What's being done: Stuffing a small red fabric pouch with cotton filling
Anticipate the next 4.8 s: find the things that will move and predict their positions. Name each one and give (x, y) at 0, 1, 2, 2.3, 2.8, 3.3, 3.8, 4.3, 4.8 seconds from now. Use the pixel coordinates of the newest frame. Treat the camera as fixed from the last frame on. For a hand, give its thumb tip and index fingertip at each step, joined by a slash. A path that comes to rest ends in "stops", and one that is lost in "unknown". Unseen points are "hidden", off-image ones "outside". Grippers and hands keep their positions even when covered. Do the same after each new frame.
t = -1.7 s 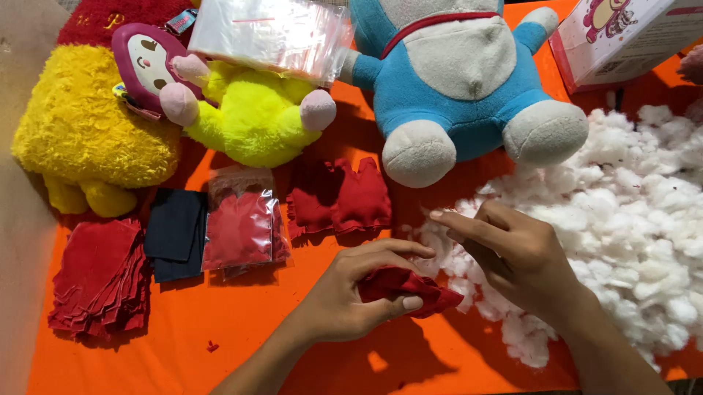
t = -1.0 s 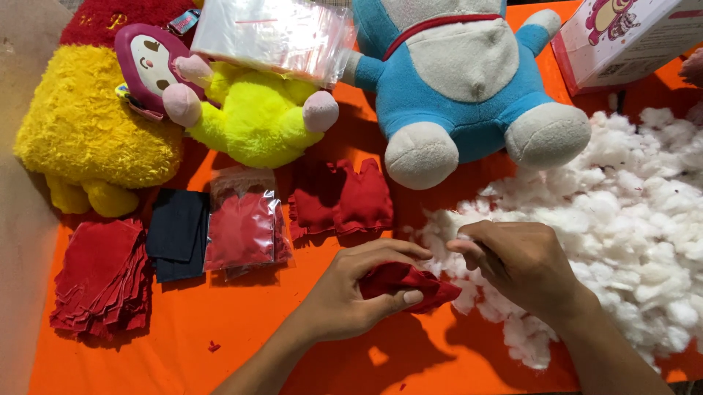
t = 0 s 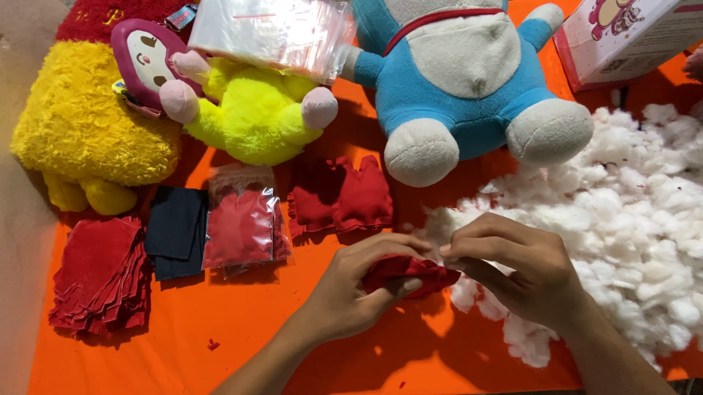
small white cotton tuft: (437, 253) (435, 257) (425, 263) (427, 266) hidden hidden hidden hidden hidden
left hand: (419, 282)/(426, 261) (420, 278)/(420, 254) (405, 276)/(415, 250) (412, 274)/(416, 249) (403, 277)/(416, 251) (402, 273)/(411, 254) (399, 273)/(412, 253) (405, 277)/(415, 256) (408, 276)/(412, 258)
right hand: (458, 261)/(445, 251) (445, 266)/(435, 249) (427, 279)/(421, 256) (428, 273)/(428, 266) (428, 273)/(424, 260) (429, 273)/(416, 261) (425, 274)/(403, 264) (424, 274)/(427, 257) (425, 279)/(402, 265)

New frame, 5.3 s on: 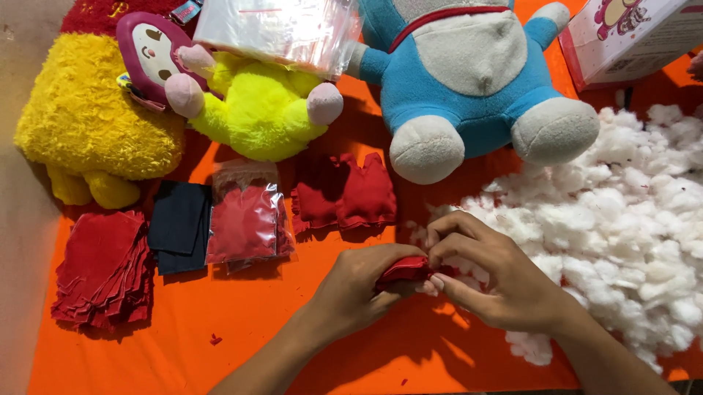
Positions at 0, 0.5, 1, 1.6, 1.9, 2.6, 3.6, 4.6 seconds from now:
small red fabric pouch: (403, 270) (403, 270) (409, 265) (412, 274) (414, 272) (426, 272) (441, 221) (404, 265)
left hand: (425, 290)/(422, 258) (427, 289)/(424, 262) (422, 284)/(422, 256) (423, 287)/(433, 267) (420, 284)/(427, 264) (440, 304)/(397, 284) (402, 264)/(394, 252) (423, 289)/(418, 227)
right hand: (429, 279)/(430, 270) (433, 286)/(412, 281) (435, 280)/(431, 261) (435, 293)/(419, 288) (438, 288)/(429, 278) (457, 268)/(456, 260) (481, 246)/(479, 229) (433, 297)/(419, 273)

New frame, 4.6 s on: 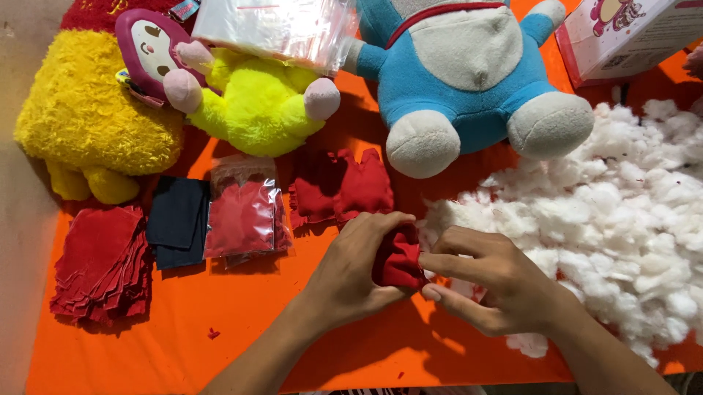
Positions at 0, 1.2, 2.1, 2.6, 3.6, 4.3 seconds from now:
small red fabric pouch: (400, 258) (388, 257) (403, 275) (410, 277) (399, 256) (402, 258)
left hand: (419, 281)/(413, 220) (418, 280)/(406, 226) (432, 308)/(424, 242) (428, 305)/(429, 248) (425, 274)/(410, 214) (428, 281)/(409, 211)
right hand: (427, 289)/(414, 265) (441, 257)/(431, 239) (440, 251)/(429, 240) (468, 224)/(457, 207) (431, 260)/(426, 248) (413, 286)/(406, 255)

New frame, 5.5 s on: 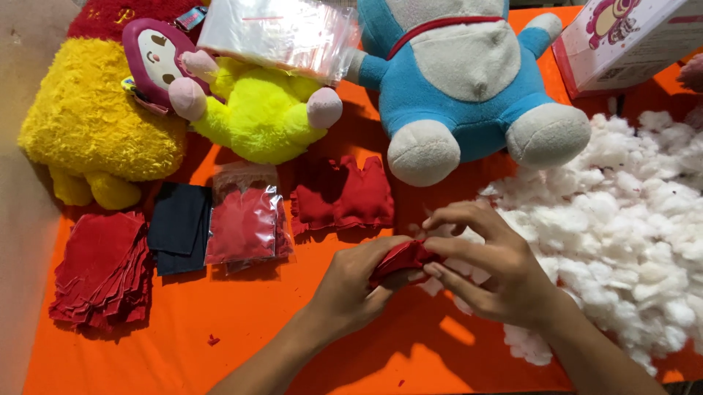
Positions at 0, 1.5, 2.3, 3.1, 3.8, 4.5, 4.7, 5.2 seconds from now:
small red fabric pouch: (401, 259) (399, 257) (394, 255) (412, 273) (399, 255) (402, 261) (399, 262) (404, 266)
left hand: (418, 277)/(415, 242) (406, 269)/(408, 245) (403, 259)/(400, 243) (418, 289)/(426, 261) (411, 264)/(407, 239) (406, 266)/(415, 242) (408, 269)/(414, 242) (409, 278)/(420, 250)
right hand: (430, 266)/(423, 244) (459, 246)/(445, 234) (439, 259)/(459, 266) (449, 251)/(435, 238) (461, 242)/(461, 225) (438, 269)/(432, 255) (435, 268)/(424, 252) (435, 279)/(419, 264)

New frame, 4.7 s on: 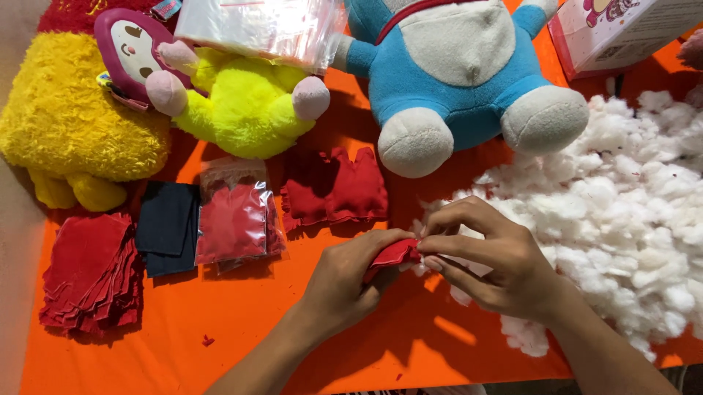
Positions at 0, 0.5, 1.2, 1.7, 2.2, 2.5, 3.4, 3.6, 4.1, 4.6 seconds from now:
left hand: (403, 263)/(407, 235) (403, 271)/(414, 243) (405, 271)/(412, 240) (404, 271)/(412, 242) (400, 272)/(413, 245) (397, 273)/(414, 246) (405, 268)/(410, 250) (409, 269)/(409, 246) (409, 268)/(408, 248) (413, 276)/(416, 258)
right hand: (430, 262)/(418, 246) (430, 273)/(413, 258) (422, 275)/(415, 259) (421, 274)/(417, 253) (428, 265)/(425, 257) (421, 278)/(415, 263) (434, 273)/(414, 242) (416, 276)/(415, 258) (435, 253)/(421, 241) (436, 256)/(419, 237)

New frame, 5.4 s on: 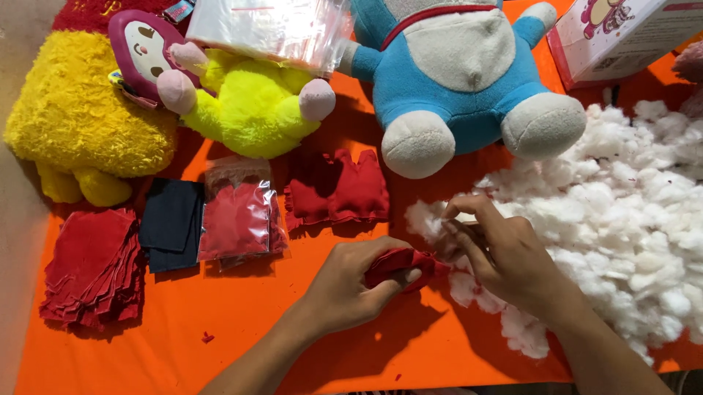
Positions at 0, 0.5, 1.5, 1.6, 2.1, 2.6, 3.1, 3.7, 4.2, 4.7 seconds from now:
small red fabric pouch: (402, 267) (401, 264) (401, 263) (400, 258) (402, 257) (400, 262) (400, 262) (385, 240) (390, 246) (385, 254)
left hand: (415, 274)/(415, 260) (412, 267)/(412, 253) (410, 264)/(412, 249) (407, 260)/(407, 246) (398, 265)/(411, 238) (411, 270)/(414, 246) (409, 270)/(412, 244) (392, 244)/(392, 223) (398, 251)/(397, 228) (403, 259)/(402, 235)
right hand: (451, 236)/(447, 217) (459, 230)/(458, 228) (484, 217)/(486, 206) (468, 247)/(483, 223) (443, 251)/(435, 241) (432, 267)/(433, 255) (425, 283)/(420, 263) (422, 283)/(416, 264) (427, 261)/(429, 257) (438, 245)/(428, 228)

